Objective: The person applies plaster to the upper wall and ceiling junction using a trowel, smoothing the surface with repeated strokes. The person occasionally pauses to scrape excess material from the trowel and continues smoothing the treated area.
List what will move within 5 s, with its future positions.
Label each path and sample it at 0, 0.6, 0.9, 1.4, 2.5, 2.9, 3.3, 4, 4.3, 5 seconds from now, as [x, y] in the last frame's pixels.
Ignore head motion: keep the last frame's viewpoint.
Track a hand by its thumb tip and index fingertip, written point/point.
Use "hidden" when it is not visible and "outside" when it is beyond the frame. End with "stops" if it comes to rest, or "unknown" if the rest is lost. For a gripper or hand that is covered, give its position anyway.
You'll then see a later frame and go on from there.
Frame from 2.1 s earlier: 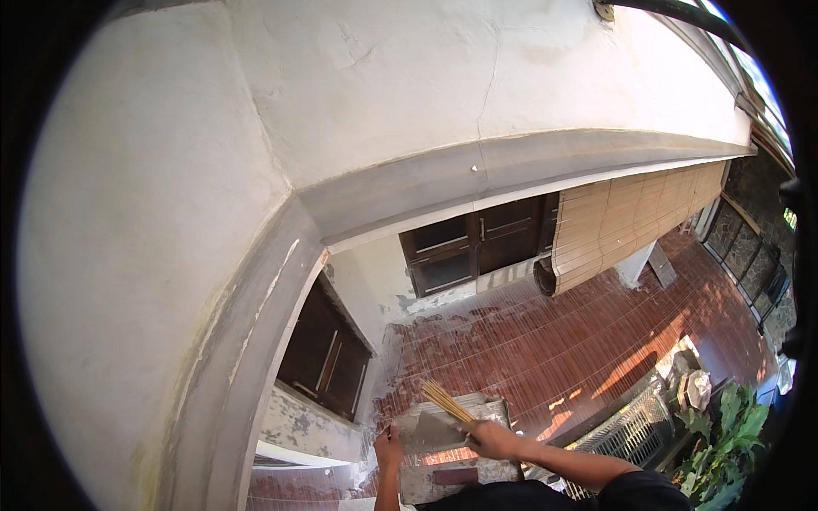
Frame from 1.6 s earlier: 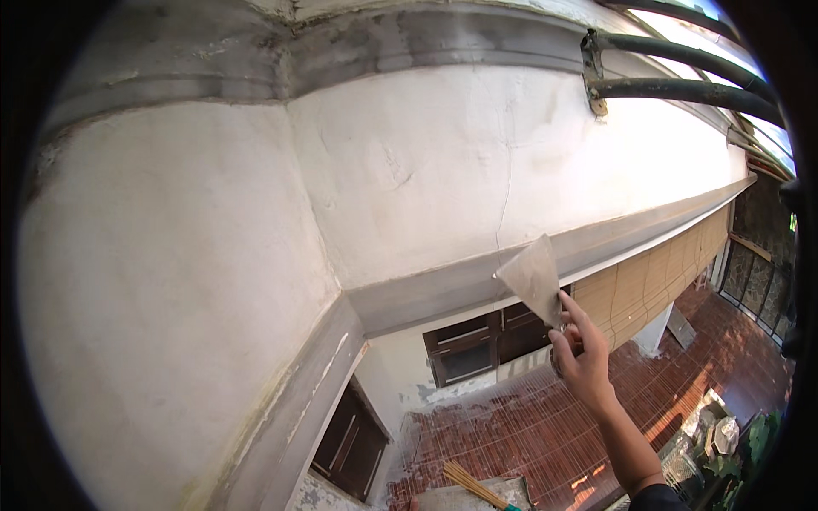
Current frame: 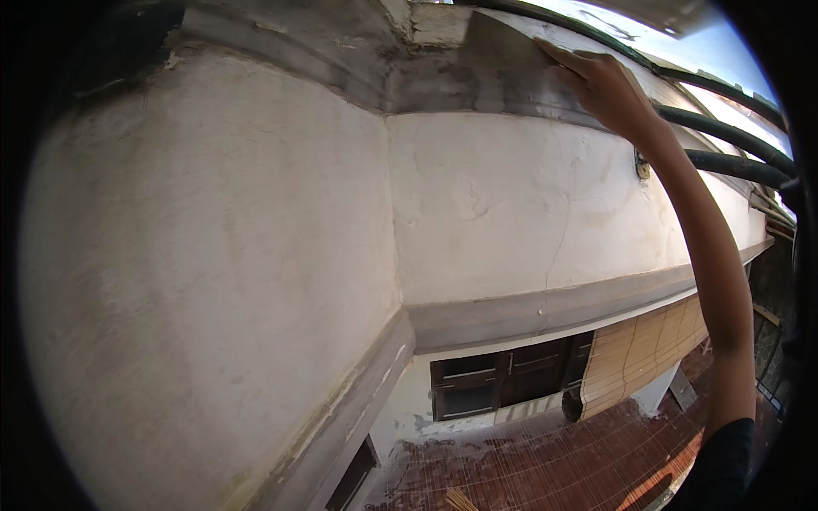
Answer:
wide metal scraper with wooden handle: [504, 49] [458, 34] [526, 37] [461, 86] [473, 48] [433, 86] [417, 65] [449, 79] [469, 112] [430, 50]
right hand: [553, 67]/[536, 41] [534, 52]/[533, 42] [578, 59]/[569, 41] [521, 112]/[511, 79] [490, 103]/[506, 98] [495, 60]/[467, 33] [491, 55]/[468, 31] [498, 62]/[486, 39] [503, 72]/[487, 51] [485, 48]/[479, 34]

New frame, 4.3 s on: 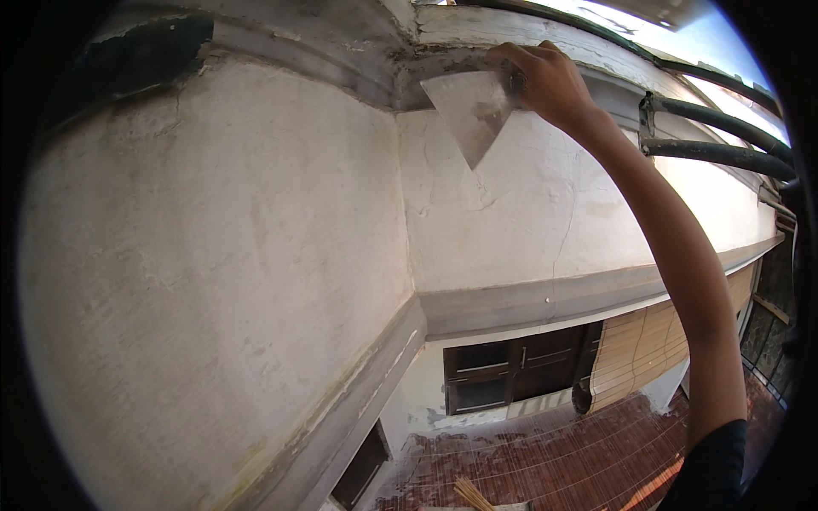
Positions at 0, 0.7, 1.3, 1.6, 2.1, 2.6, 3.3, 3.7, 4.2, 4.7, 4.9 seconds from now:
wide metal scraper with wooden handle: [476, 107] [436, 49] [489, 73] [524, 73] [512, 65] [486, 60] [466, 52] [455, 45] [545, 51] [583, 58] [573, 55]
right hand: [508, 68]/[491, 49] [489, 45]/[483, 32] [517, 94]/[524, 59] [555, 93]/[540, 52] [541, 84]/[526, 48] [519, 82]/[506, 45] [510, 68]/[491, 34] [510, 64]/[499, 38] [576, 77]/[560, 44] [605, 81]/[596, 58] [593, 81]/[594, 60]

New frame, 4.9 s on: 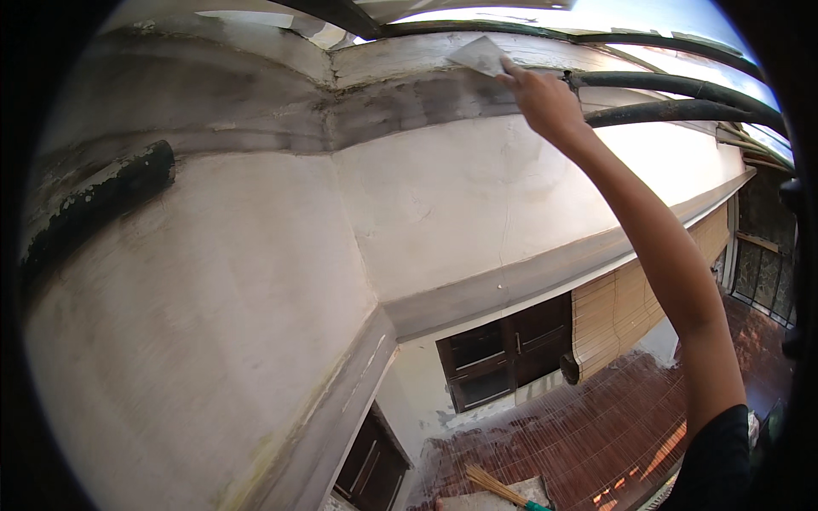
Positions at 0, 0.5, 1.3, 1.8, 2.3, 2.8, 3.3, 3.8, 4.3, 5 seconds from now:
wide metal scraper with wooden handle: [483, 57] [466, 71] [463, 77] [462, 71] [460, 53] [450, 72] [453, 61] [441, 96] [442, 63] [428, 70]
right hand: [505, 78]/[505, 56] [480, 98]/[490, 105] [475, 101]/[482, 86] [476, 98]/[482, 83] [464, 78]/[458, 75] [463, 95]/[470, 73] [475, 86]/[466, 58] [468, 64]/[451, 50] [468, 49]/[456, 39] [457, 54]/[458, 47]

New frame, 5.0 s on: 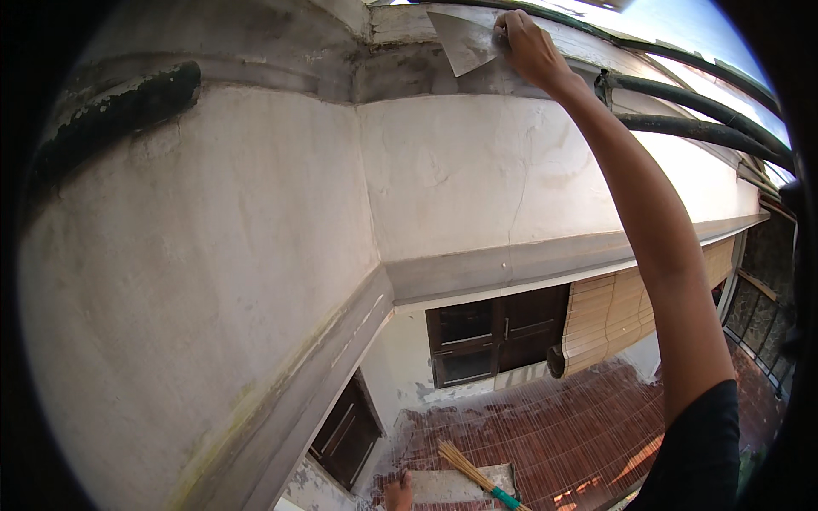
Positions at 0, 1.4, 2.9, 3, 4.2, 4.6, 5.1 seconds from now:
wide metal scraper with wooden handle: [467, 41] [493, 478] [449, 490] stops
reddish-brown sanding block: hidden hidden outside outside [508, 410] [548, 97] [427, 21]
right hand: [498, 31]/[501, 24] [493, 503]/[493, 494] [472, 509]/[470, 494] [470, 508]/[467, 493] [504, 416]/[513, 388] [541, 105]/[554, 77] [440, 42]/[433, 23]

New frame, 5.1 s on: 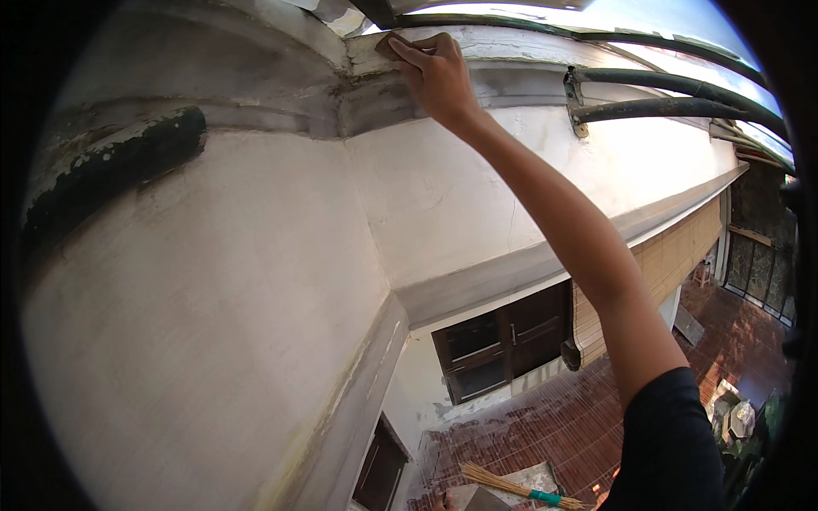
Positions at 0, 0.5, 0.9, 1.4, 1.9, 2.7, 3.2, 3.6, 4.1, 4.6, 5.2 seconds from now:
reddish-brown sanding block: [399, 47] [432, 45] [463, 46] [565, 66] [509, 55] [534, 43] [438, 63] [435, 55] [456, 38] [397, 55] [434, 59]
right hand: [413, 66]/[405, 48] [455, 55]/[445, 37] [467, 57]/[457, 38] [553, 63]/[566, 51] [506, 67]/[509, 49] [488, 48]/[485, 32] [462, 70]/[456, 49] [463, 72]/[454, 56] [433, 53]/[423, 31] [420, 65]/[404, 45] [446, 48]/[429, 48]

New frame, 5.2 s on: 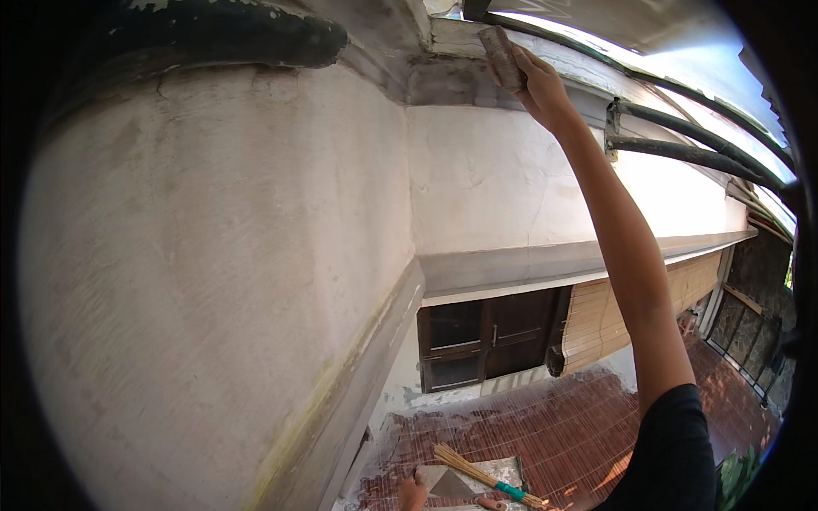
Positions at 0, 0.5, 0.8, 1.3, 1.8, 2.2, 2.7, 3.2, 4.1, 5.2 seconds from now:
reddish-brown sanding block: [501, 57] [478, 47] [450, 34] [449, 24] [449, 24] [474, 33] [449, 33] [457, 30] [447, 13] [486, 38]
right hand: [516, 51]/[499, 47] [475, 54]/[471, 33] [450, 41]/[446, 17] [444, 43]/[440, 18] [446, 38]/[440, 17] [479, 49]/[472, 25] [450, 48]/[443, 23] [455, 46]/[449, 23] [443, 30]/[447, 5] [488, 59]/[484, 23]

